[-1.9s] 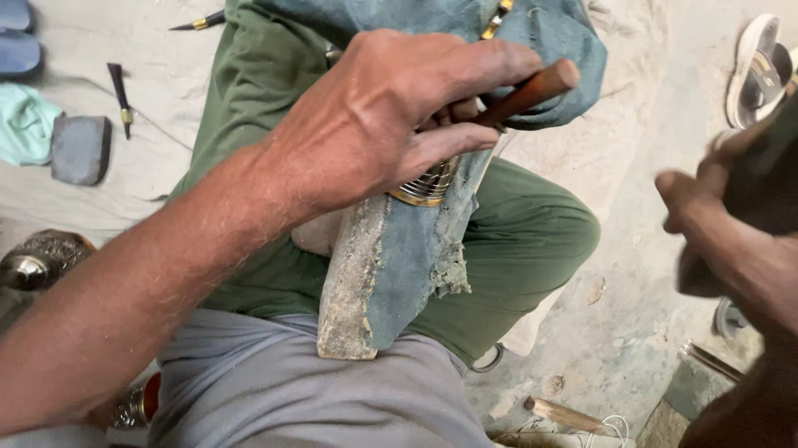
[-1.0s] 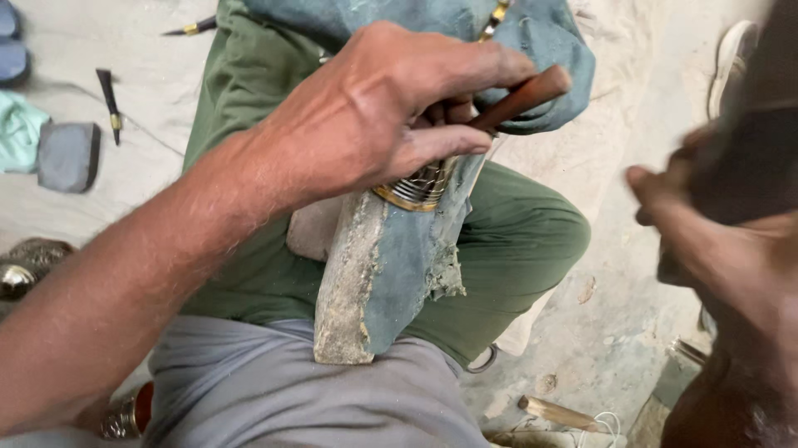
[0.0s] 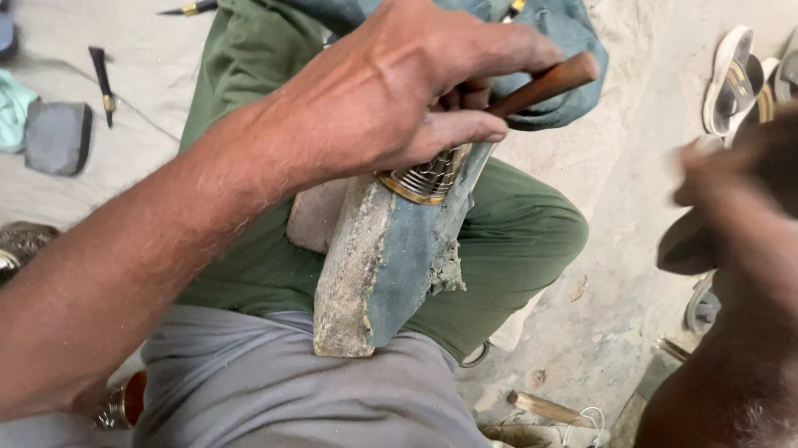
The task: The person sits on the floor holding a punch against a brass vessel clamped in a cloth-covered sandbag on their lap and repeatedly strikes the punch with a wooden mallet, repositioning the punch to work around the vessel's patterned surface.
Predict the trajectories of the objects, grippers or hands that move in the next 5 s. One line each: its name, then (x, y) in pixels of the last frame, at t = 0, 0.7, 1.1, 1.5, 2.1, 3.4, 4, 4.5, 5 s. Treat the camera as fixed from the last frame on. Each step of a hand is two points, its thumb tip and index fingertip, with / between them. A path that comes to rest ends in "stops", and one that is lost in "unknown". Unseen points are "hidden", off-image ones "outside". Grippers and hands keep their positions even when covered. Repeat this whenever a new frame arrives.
wooden-handled punch: (531, 93) (181, 99) (471, 156) (458, 157) (465, 152) (483, 151) (489, 160) (495, 161) (481, 139)
dark wooden mallet stick: (754, 174) (514, 209) (624, 248) (634, 167) (613, 168) (716, 197) (613, 159) (707, 245) (709, 293)
left hand: (503, 137)/(565, 49) (194, 97)/(185, 65) (466, 182)/(485, 132) (453, 168)/(464, 129) (458, 170)/(471, 130) (462, 176)/(492, 123) (465, 186)/(503, 131) (469, 186)/(511, 133) (464, 176)/(497, 110)
right hand: (653, 185)/(685, 193) (472, 232)/(486, 225) (565, 271)/(600, 238) (598, 259)/(608, 246) (623, 247)/(637, 232) (627, 200)/(663, 171) (628, 228)/(647, 218) (634, 283)/(675, 262) (654, 277)/(696, 259)

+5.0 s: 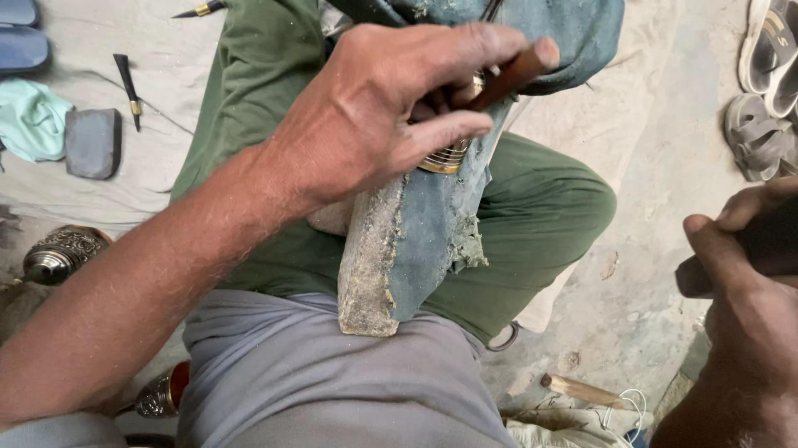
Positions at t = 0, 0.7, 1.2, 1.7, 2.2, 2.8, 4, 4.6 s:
wooden-handled punch: (501, 83) (516, 103) (520, 100) (523, 101) (527, 94) (499, 51) (527, 87) (531, 73)
dark wooden mallet stick: (763, 246) (763, 148) (765, 146) (763, 153) (758, 225) (749, 186) (681, 112) (787, 145)
left hand: (485, 129)/(517, 46) (492, 142)/(531, 69) (495, 143)/(537, 69) (497, 140)/(531, 73) (498, 133)/(530, 71) (477, 104)/(505, 12) (502, 127)/(541, 49) (501, 117)/(545, 32)
right hand: (698, 235)/(746, 210) (712, 228)/(713, 214) (675, 206)/(715, 188) (656, 208)/(693, 195) (733, 203)/(762, 183) (649, 200)/(703, 169) (703, 200)/(720, 181) (681, 172)/(739, 127)

